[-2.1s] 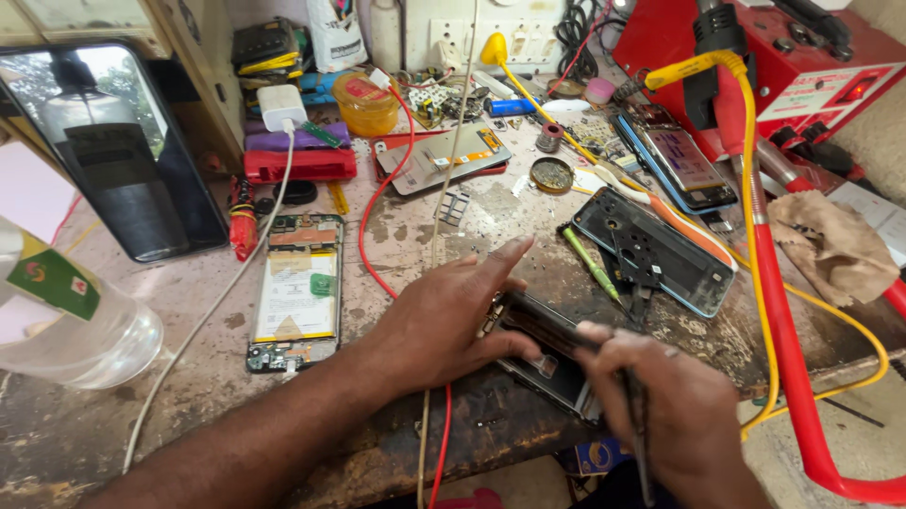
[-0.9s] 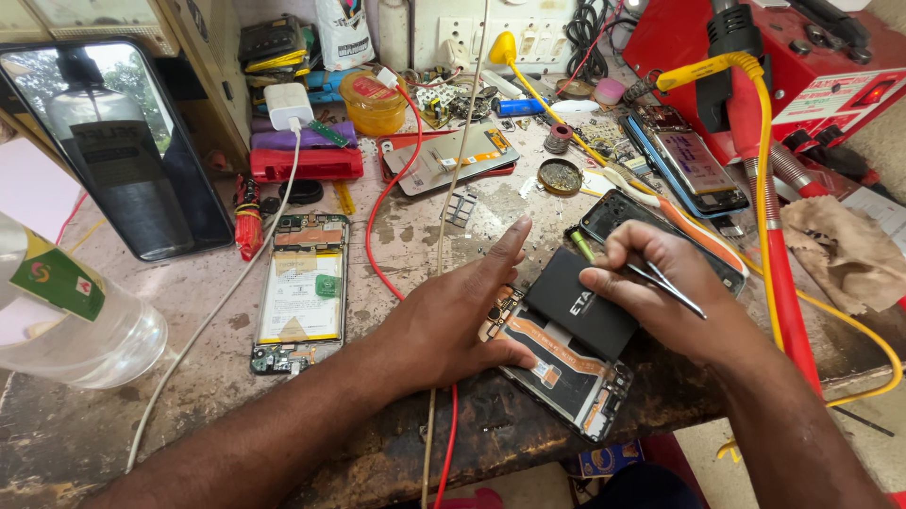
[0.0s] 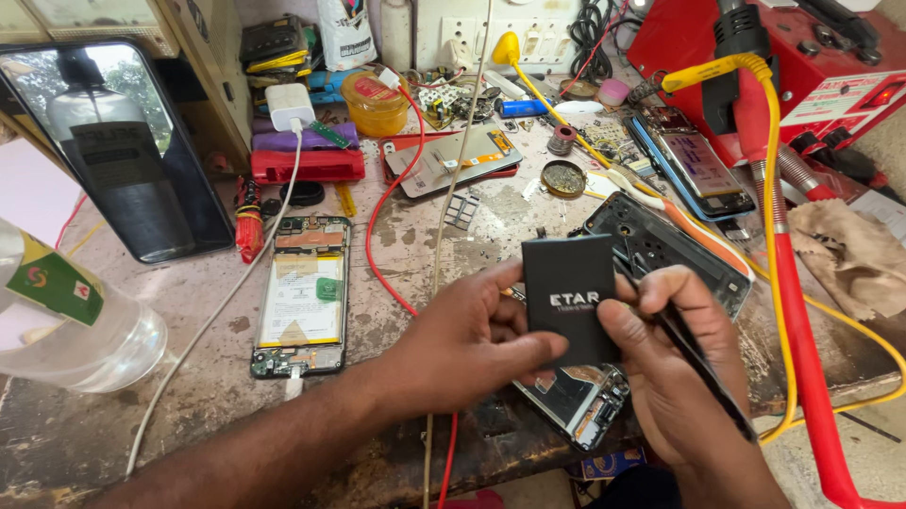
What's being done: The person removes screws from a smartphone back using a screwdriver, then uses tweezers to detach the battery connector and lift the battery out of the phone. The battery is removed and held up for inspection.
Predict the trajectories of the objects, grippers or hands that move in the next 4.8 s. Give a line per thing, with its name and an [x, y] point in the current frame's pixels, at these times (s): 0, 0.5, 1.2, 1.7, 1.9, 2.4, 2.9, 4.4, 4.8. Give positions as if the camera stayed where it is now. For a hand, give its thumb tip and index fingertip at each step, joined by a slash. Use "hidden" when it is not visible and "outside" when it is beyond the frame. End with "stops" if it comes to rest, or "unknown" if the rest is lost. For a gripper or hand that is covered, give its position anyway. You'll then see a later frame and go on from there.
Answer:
black ETAR phone battery: [571, 300] [533, 268] [536, 267] [563, 273] [565, 270] [598, 249] [550, 296] [555, 300] [541, 291]
dark metal tweezers: [689, 349] [650, 364] [673, 298] [689, 251] stops
left hand: [563, 346]/[565, 277] [533, 322]/[533, 258] [522, 290]/[535, 269] [543, 307]/[556, 279] [539, 319]/[552, 280] [553, 294]/[537, 240] [533, 295]/[543, 278] [525, 272]/[546, 286] [493, 242]/[513, 283]
right hand: [620, 309]/[651, 307] [573, 319]/[598, 321] [647, 241]/[692, 243] [585, 318]/[573, 284] [577, 303]/[568, 292] [584, 294]/[602, 269] [577, 293]/[562, 278] [593, 302]/[568, 284] [565, 335]/[546, 312]

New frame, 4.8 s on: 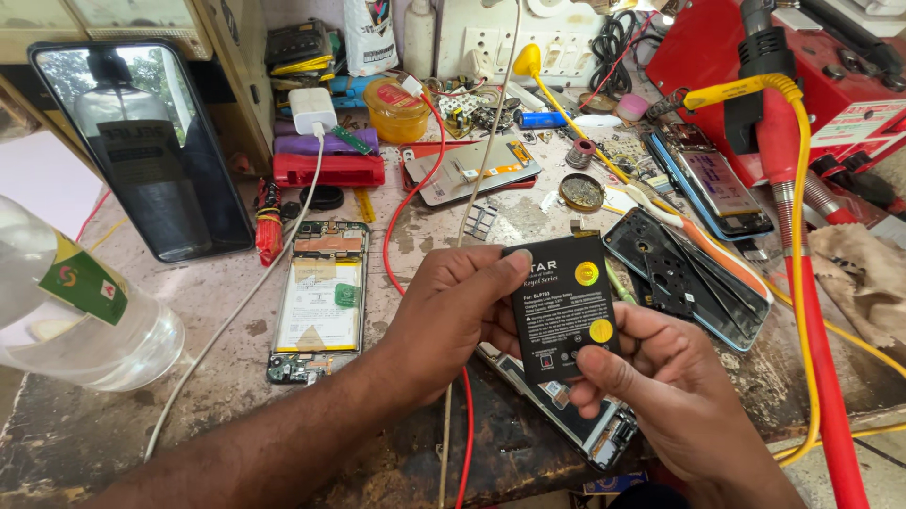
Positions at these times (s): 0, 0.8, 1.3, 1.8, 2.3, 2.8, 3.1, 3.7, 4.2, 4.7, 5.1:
black ETAR phone battery: [563, 308] [592, 309] [588, 318] [579, 315] [621, 304] [651, 330] [703, 320] [643, 324] [652, 331] [653, 330] [607, 310]
opened smartphone with orange flex cable: [561, 392] [561, 392] [561, 392] [561, 392] [561, 392] [561, 392] [561, 392] [561, 392] [561, 392] [561, 392] [584, 394]
left hand: [518, 257]/[536, 299] [553, 297]/[558, 259] [521, 264]/[545, 264] [521, 268]/[530, 275] [522, 329]/[502, 288] [537, 368]/[519, 280] [590, 386]/[596, 307] [543, 281]/[556, 239] [497, 275]/[523, 215] [541, 230]/[548, 216] [545, 428]/[564, 322]
right hand: [586, 353]/[566, 329] [568, 364]/[591, 333] [540, 387]/[590, 330] [550, 385]/[588, 327] [670, 322]/[639, 306] [693, 355]/[671, 328] [760, 351]/[718, 313] [680, 350]/[650, 320] [684, 365]/[658, 325] [694, 362]/[660, 322] [654, 334]/[624, 303]

